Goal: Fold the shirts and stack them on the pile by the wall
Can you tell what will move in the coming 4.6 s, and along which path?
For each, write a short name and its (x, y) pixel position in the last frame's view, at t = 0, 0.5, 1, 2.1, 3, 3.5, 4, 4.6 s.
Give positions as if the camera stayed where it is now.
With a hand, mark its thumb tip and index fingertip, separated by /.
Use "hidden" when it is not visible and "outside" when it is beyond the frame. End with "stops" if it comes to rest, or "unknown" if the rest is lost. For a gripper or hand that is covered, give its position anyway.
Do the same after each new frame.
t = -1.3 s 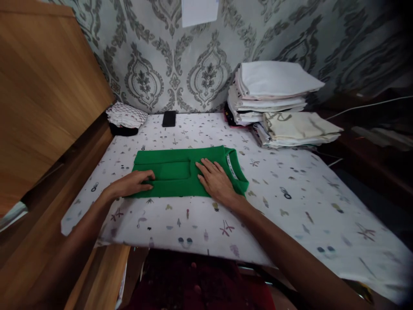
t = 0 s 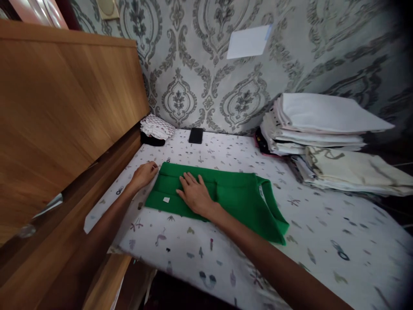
green T-shirt: (216, 198) (217, 199) (215, 195) (231, 198) (225, 199) (225, 199) (231, 200) (230, 199)
left hand: (157, 168)/(157, 169) (167, 164)/(164, 162) (167, 163)/(167, 160) (212, 166)/(207, 167) (207, 167)/(206, 169) (210, 169)/(207, 171) (194, 201)/(194, 205) (175, 227)/(184, 220)
right hand: (178, 189)/(179, 178) (150, 202)/(154, 193) (162, 199)/(158, 194) (213, 211)/(213, 200) (219, 181)/(224, 170) (216, 176)/(216, 168) (205, 181)/(199, 177) (192, 190)/(192, 178)

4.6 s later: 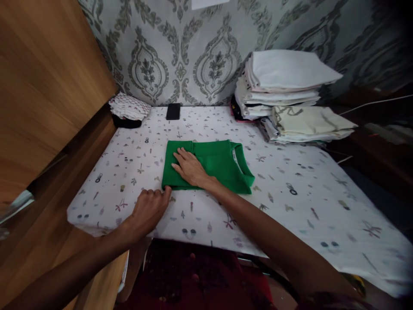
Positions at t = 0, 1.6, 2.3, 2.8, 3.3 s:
green T-shirt: (206, 165) (227, 164) (229, 165) (225, 164) (225, 159)
left hand: (158, 199)/(167, 192) (235, 149)/(230, 142) (240, 161)/(238, 147) (224, 153)/(228, 142) (229, 166)/(227, 152)
right hand: (171, 164)/(171, 154) (241, 139)/(216, 138) (247, 140)/(246, 128) (218, 160)/(224, 146) (228, 164)/(223, 153)

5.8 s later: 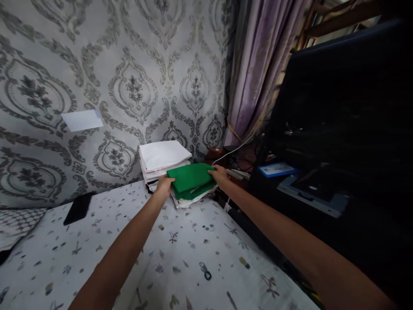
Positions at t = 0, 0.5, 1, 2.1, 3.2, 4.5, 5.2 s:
white shirt with red lattice pattern: (18, 226) (18, 226) (18, 226) outside (96, 293) (101, 294) outside
left hand: (177, 179)/(174, 175) (172, 185)/(167, 181) (33, 233)/(42, 227) outside (8, 308)/(12, 307) outside/(70, 306) outside
right hand: (208, 172)/(210, 170) (182, 177)/(183, 169) (174, 180)/(177, 175) (70, 303)/(67, 278) (146, 275)/(139, 275) outside outside

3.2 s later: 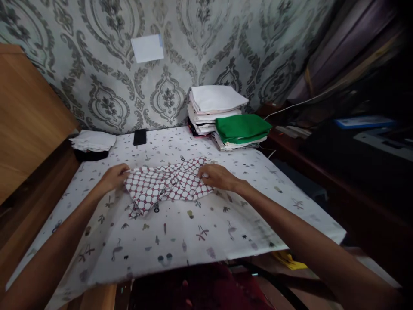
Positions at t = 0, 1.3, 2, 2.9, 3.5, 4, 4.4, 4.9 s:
white shirt with red lattice pattern: (166, 183) (180, 177) (166, 189) (165, 200) (164, 189) (163, 184) (165, 186) (166, 188)
left hand: (128, 173)/(129, 174) (165, 174)/(166, 176) (126, 226)/(132, 233) (124, 155)/(122, 155) (125, 158)/(122, 158) (121, 200)/(120, 198) (118, 223)/(116, 212) (118, 206)/(115, 200)
right hand: (204, 178)/(198, 178) (201, 224)/(203, 234) (198, 224)/(205, 232) (180, 138)/(180, 138) (185, 142)/(186, 137) (210, 185)/(212, 175) (219, 191)/(218, 179) (215, 175)/(214, 171)

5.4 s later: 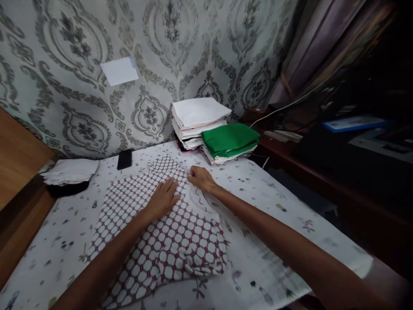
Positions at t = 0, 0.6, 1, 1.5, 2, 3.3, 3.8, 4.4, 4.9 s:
white shirt with red lattice pattern: (158, 224) (159, 224) (159, 222) (154, 220) (152, 218) (151, 239) (158, 225) (155, 229) (153, 250)
left hand: (179, 194)/(178, 182) (185, 172)/(188, 168) (176, 164)/(180, 165) (184, 177)/(183, 167) (216, 307)/(220, 258) (133, 234)/(138, 216) (115, 196)/(114, 187) (108, 187)/(108, 190) (101, 214)/(105, 214)
right hand: (190, 177)/(190, 177) (197, 173)/(196, 170) (198, 183)/(192, 179) (202, 183)/(196, 182) (202, 183)/(196, 183) (148, 249)/(141, 234) (175, 171)/(176, 170) (166, 158)/(169, 155) (191, 205)/(179, 205)

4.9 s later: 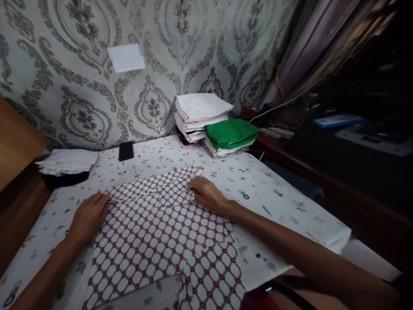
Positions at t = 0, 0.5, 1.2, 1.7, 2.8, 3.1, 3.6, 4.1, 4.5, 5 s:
white shirt with red lattice pattern: (165, 234) (165, 233) (168, 230) (173, 227) (174, 233) (173, 234) (170, 225) (169, 233) (169, 232) (159, 209)
left hand: (109, 202)/(111, 202) (107, 210)/(110, 208) (113, 191)/(108, 197) (138, 201)/(136, 185) (180, 211)/(186, 212) (183, 180)/(185, 174) (191, 231)/(196, 208) (117, 295)/(135, 269) (107, 280)/(121, 267) (110, 231)/(113, 230)
right hand: (199, 192)/(187, 192) (209, 194)/(197, 192) (188, 179)/(184, 169) (189, 179)/(185, 169) (188, 178)/(185, 169) (188, 178)/(185, 169) (189, 179)/(186, 169) (245, 290)/(221, 262) (238, 293)/(222, 292) (195, 182)/(199, 193)

